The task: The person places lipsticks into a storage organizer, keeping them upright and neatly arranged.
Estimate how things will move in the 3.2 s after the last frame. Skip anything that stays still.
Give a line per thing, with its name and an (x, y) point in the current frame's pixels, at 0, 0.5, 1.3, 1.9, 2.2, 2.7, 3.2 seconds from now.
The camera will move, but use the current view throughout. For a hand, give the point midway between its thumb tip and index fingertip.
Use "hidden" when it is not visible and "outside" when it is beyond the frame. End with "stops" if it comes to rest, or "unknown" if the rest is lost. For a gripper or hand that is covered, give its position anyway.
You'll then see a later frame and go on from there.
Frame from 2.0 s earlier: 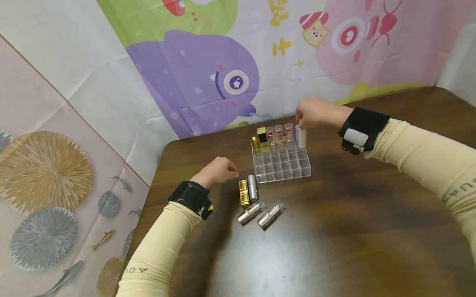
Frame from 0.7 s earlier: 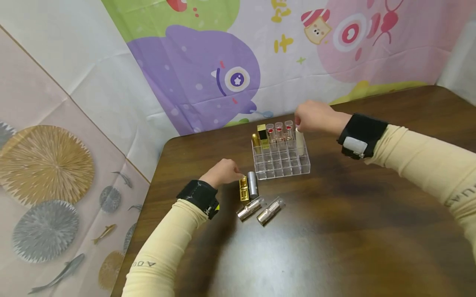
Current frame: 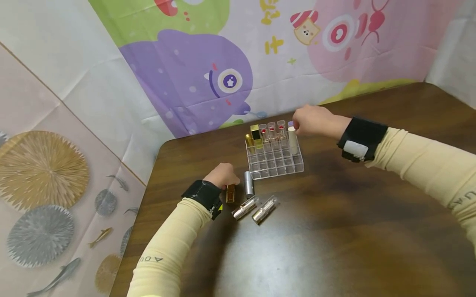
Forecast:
gold and black square lipstick: (231, 193) (228, 175) (257, 144) (283, 138) stops
left hand: (231, 180) (224, 162) (251, 134) (281, 131) (283, 131) (280, 131) (279, 131)
right hand: (294, 133) (295, 136) (301, 135) (314, 133) (317, 134) (313, 136) (310, 140)

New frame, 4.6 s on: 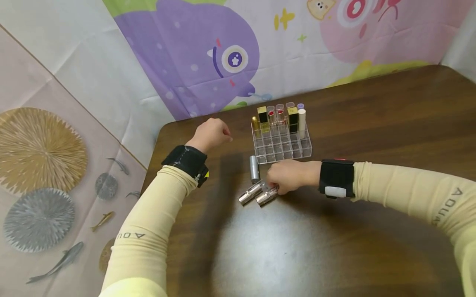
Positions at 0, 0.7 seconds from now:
rose-gold lipstick with clear cap: (269, 196) (284, 149)
left hand: (228, 140) (245, 141)
right hand: (278, 186) (294, 145)

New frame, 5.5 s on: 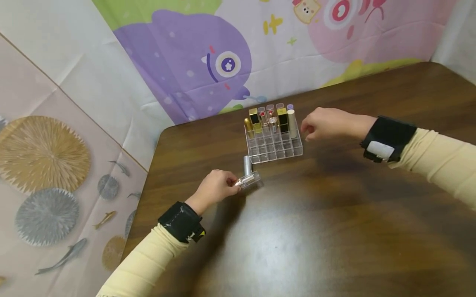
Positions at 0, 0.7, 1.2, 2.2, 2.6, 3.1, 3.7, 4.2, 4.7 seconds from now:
rose-gold lipstick with clear cap: (248, 180) (254, 131) (264, 121) (265, 123) (264, 120) (290, 122) (280, 126) (262, 128) (245, 129)
left hand: (235, 184) (246, 128) (257, 117) (258, 118) (263, 114) (282, 112) (254, 130) (231, 142) (223, 148)
right hand: (300, 136) (304, 137) (309, 136) (311, 137) (305, 134) (289, 133) (290, 126) (261, 121) (241, 123)

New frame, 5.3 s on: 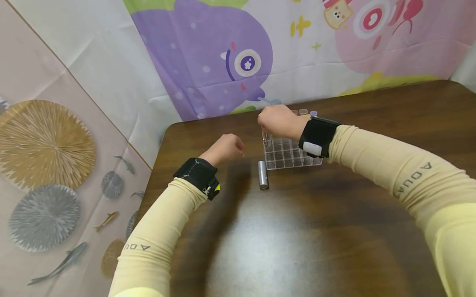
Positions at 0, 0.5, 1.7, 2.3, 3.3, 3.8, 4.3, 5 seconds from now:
rose-gold lipstick with clear cap: hidden hidden (295, 136) (294, 139) (292, 114) (287, 118) (288, 122) (282, 131)
left hand: (241, 152) (241, 152) (243, 153) (243, 153) (260, 137) (279, 132) (272, 121) (272, 122)
right hand: (264, 128) (263, 129) (289, 131) (288, 128) (284, 110) (285, 110) (303, 112) (313, 118)

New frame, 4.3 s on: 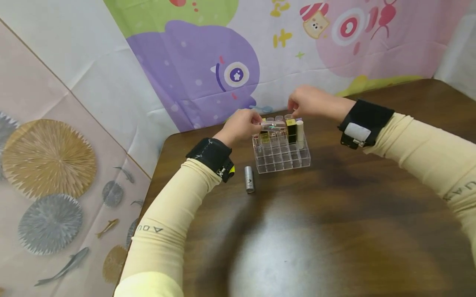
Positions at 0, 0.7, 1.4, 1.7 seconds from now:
rose-gold lipstick with clear cap: (272, 126) (267, 135) (267, 140) (268, 141)
right hand: (286, 116) (295, 122) (294, 127) (294, 129)

